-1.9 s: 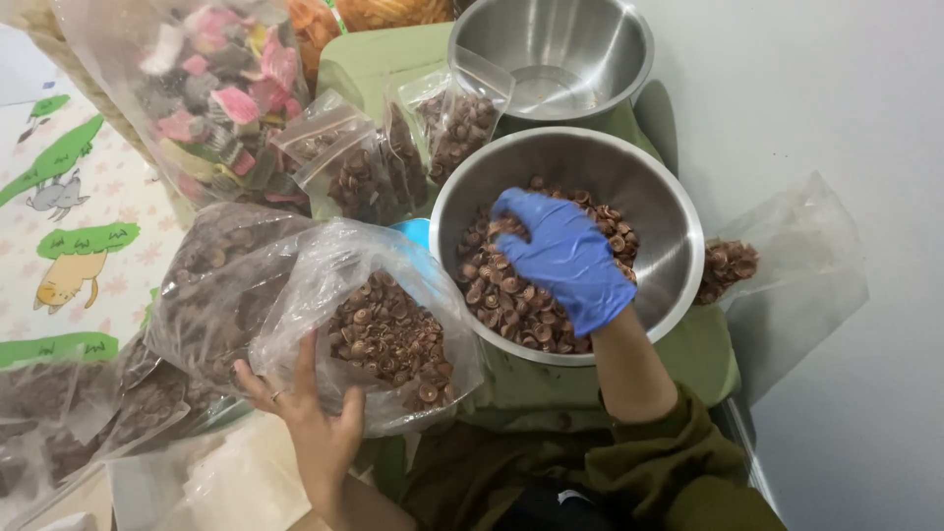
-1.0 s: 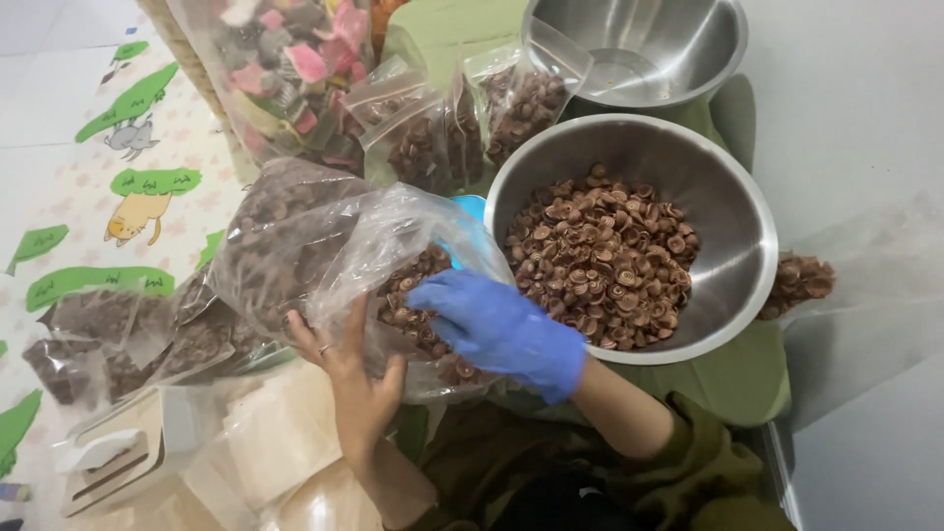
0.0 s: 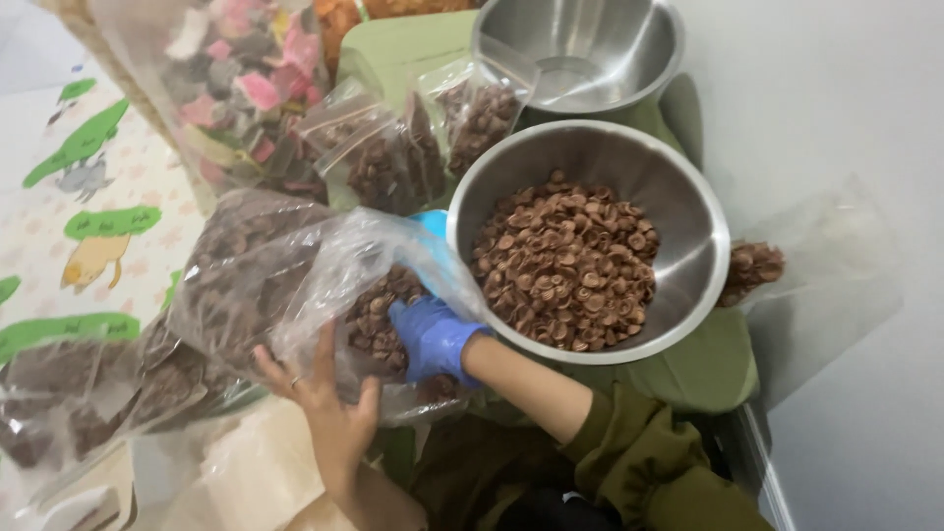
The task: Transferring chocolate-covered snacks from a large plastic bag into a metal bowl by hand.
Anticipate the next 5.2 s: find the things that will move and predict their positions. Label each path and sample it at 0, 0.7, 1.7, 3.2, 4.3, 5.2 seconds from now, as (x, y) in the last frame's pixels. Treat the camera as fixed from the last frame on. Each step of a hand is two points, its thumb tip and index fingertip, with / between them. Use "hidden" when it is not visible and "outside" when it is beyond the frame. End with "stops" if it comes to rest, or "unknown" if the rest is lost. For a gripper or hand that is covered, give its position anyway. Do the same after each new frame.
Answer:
handful of chocolate snacks: hidden hidden (387, 328) (548, 215) hidden hidden
right hand: (408, 387)/(399, 319) (414, 395)/(395, 336) (410, 355)/(378, 330) (537, 224)/(528, 206) (457, 318)/(436, 294) (360, 354)/(354, 337)

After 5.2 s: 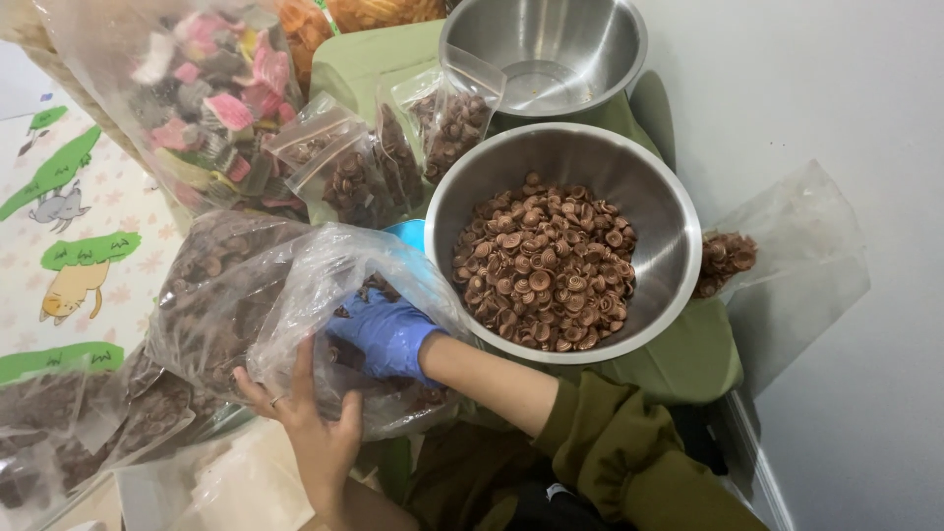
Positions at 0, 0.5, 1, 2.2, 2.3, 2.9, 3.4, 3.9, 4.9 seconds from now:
handful of chocolate snacks: hidden hidden hidden hidden hidden hidden (369, 350) (357, 336) (499, 247)
right hand: (348, 367)/(341, 350) (376, 364)/(341, 341) (394, 365)/(377, 345) (392, 385)/(360, 339) (400, 385)/(361, 337) (417, 403)/(371, 343) (414, 372)/(366, 348) (374, 351)/(372, 344) (483, 264)/(477, 219)

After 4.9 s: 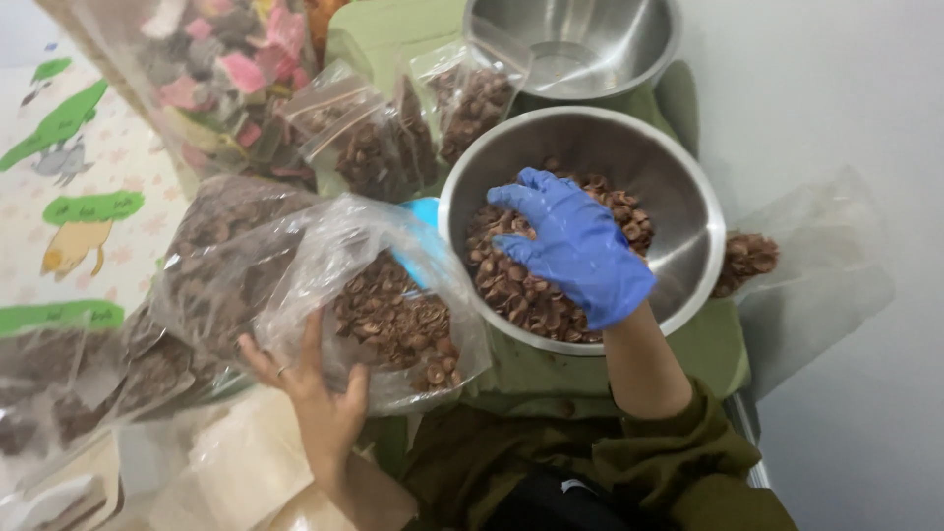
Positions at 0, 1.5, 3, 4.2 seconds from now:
right hand: (498, 240)/(495, 194) (409, 329)/(400, 317) (441, 367)/(372, 296) (425, 344)/(375, 302)

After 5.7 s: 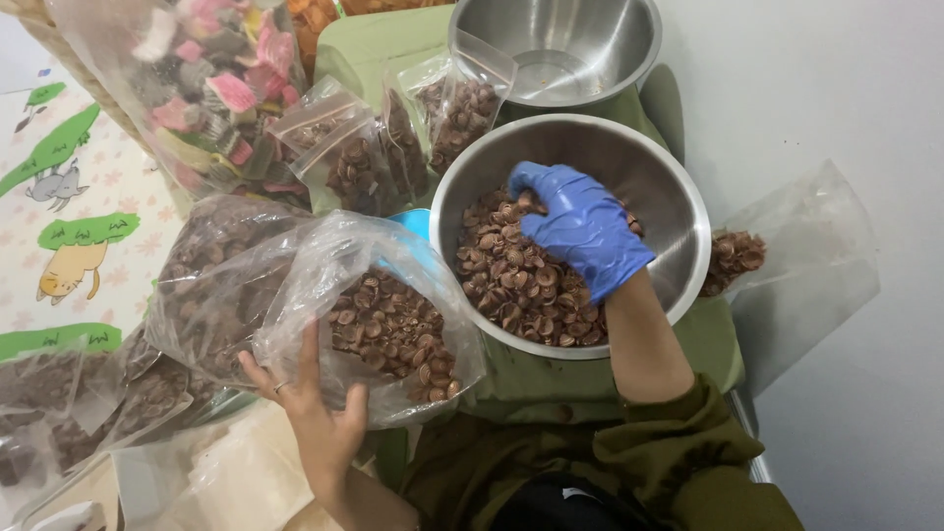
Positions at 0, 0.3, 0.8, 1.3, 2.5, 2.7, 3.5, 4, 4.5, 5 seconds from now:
right hand: (532, 213)/(515, 201) (532, 219)/(520, 185) (384, 357)/(362, 352) (373, 376)/(335, 345) (375, 368)/(345, 348) (387, 326)/(368, 319) (402, 347)/(367, 320) (356, 323)/(400, 280) (400, 356)/(378, 326) (374, 335)/(366, 337)

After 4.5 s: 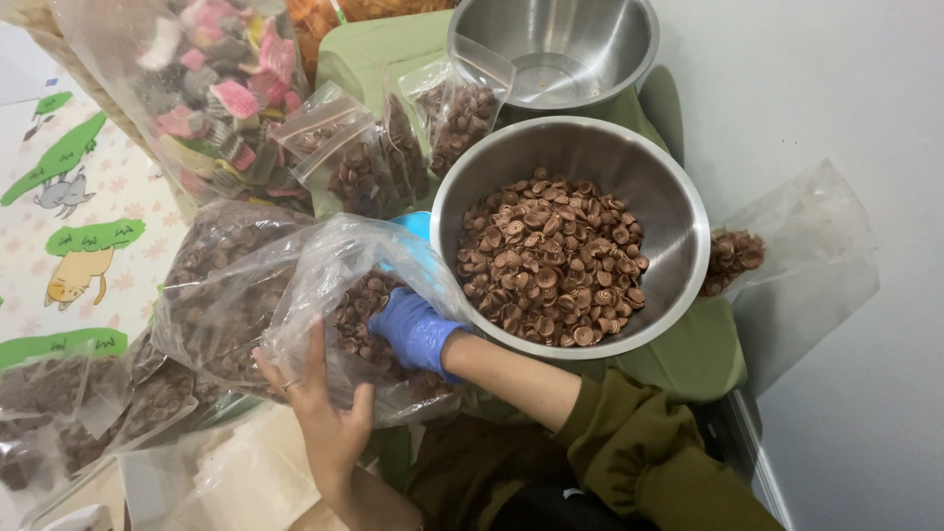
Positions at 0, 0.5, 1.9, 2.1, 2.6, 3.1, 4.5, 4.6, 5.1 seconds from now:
right hand: (403, 362)/(381, 333) (377, 341)/(369, 344) (539, 268)/(519, 227) (585, 253)/(559, 212) (580, 260)/(559, 218) (581, 261)/(560, 220) (430, 371)/(394, 346) (423, 381)/(381, 367) (381, 374)/(369, 366)

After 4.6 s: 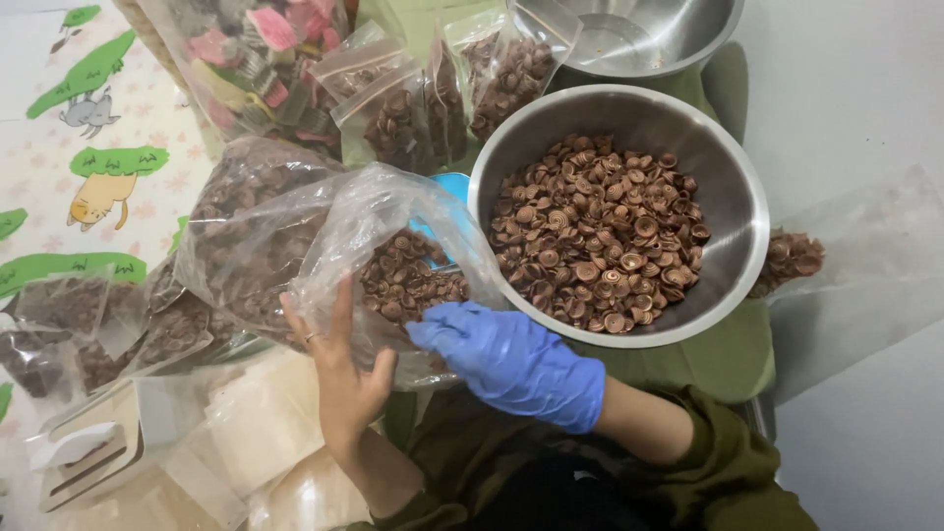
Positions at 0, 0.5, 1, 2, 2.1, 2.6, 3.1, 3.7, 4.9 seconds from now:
handful of chocolate snacks: hidden hidden hidden (398, 297) (395, 299) (412, 288) (589, 213) (576, 218) hidden
right hand: (452, 342)/(411, 323) (401, 330)/(390, 320) (452, 362)/(397, 295) (413, 318)/(399, 298) (409, 311)/(393, 291) (422, 288)/(410, 290) (582, 223)/(572, 201) (562, 224)/(564, 198) (441, 337)/(442, 328)

